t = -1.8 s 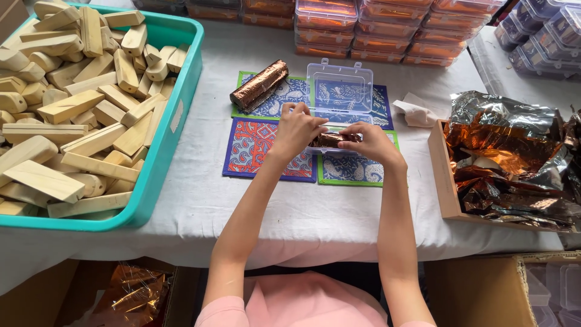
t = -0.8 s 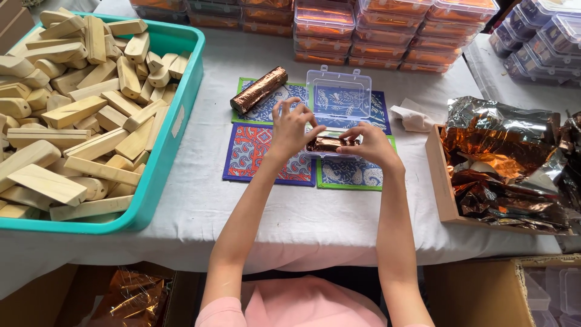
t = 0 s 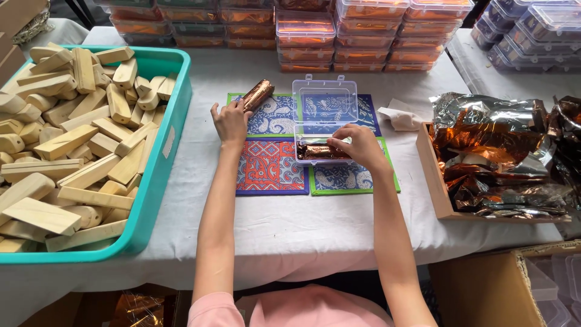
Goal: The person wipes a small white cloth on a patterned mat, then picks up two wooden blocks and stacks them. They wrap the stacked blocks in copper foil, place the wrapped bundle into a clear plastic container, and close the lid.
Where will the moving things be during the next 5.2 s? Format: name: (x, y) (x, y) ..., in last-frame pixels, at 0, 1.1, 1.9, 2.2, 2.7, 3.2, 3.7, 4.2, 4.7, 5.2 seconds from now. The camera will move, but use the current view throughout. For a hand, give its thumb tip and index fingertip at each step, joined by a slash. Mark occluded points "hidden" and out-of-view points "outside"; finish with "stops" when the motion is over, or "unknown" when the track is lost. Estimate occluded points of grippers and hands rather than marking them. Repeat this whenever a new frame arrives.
copper foil-wrapped bundle: (251, 100) (333, 131) (326, 137) stops
left hand: (250, 114)/(241, 101) (320, 126)/(320, 128) (309, 125)/(305, 117) (310, 130)/(306, 128) (308, 136)/(299, 138) (300, 134)/(301, 134) (298, 136)/(306, 115) (308, 129)/(304, 124) (302, 132)/(287, 116) (280, 110)/(290, 117)
right hand: (328, 141)/(331, 139) (339, 136)/(343, 122) (336, 134)/(343, 128) (336, 134)/(344, 127) (348, 128)/(346, 125) (353, 137)/(346, 129) (350, 137)/(348, 131) (359, 123)/(366, 108) (356, 129)/(358, 115) (378, 113)/(366, 112)

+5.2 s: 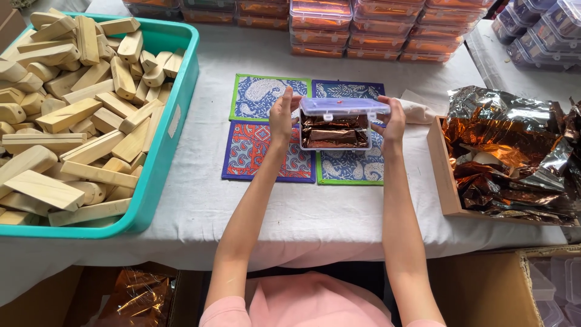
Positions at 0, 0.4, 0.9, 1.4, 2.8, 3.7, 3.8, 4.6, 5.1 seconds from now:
left hand: (290, 91)/(301, 99) (307, 113)/(299, 95) (326, 126)/(320, 113) (324, 139)/(322, 111) (329, 115)/(326, 96) stops
right hand: (393, 99)/(380, 98) (360, 113)/(368, 100) (358, 118)/(351, 106) (340, 137)/(350, 106) (362, 114)/(360, 98) stops

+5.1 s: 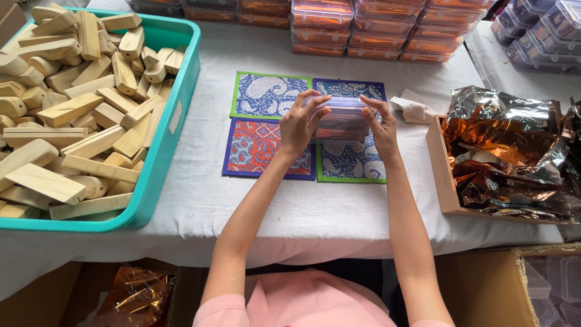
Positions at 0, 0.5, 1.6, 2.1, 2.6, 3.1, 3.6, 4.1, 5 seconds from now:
clear plastic container with hinged lid: (341, 119) (346, 114) (338, 111) (337, 110) stops
small white cloth: (414, 108) (414, 108) (414, 108) (408, 105) (366, 97) (328, 101) (363, 112) (334, 108) (384, 113)
left hand: (329, 111)/(328, 95) (329, 120)/(325, 93) (324, 131)/(321, 111) (309, 112)/(306, 99) (302, 111)/(300, 101) (303, 118)/(292, 97) (305, 115)/(294, 95) (303, 113)/(299, 99) (305, 113)/(304, 106)
right hand: (364, 111)/(361, 98) (361, 119)/(376, 90) (366, 115)/(375, 103) (398, 122)/(421, 99) (368, 109)/(374, 101) (305, 114)/(305, 98) (349, 108)/(358, 93) (319, 118)/(318, 103) (351, 132)/(342, 116)

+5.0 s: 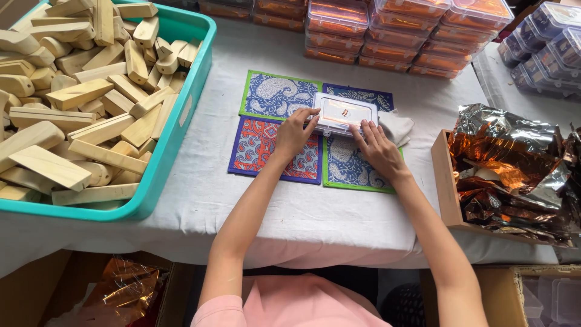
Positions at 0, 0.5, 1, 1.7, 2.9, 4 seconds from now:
small white cloth: (395, 127) (395, 127) (395, 127) (352, 125) (417, 126) (417, 126)
left hand: (317, 117)/(317, 111) (325, 119)/(316, 105) (333, 135)/(318, 115) (321, 127)/(324, 114) (337, 141)/(341, 119) (328, 141)/(341, 119)
right hand: (360, 140)/(353, 124) (365, 134)/(354, 120) (369, 137)/(365, 123) (366, 102)/(369, 81) (358, 145)/(368, 113) (356, 144)/(361, 119)

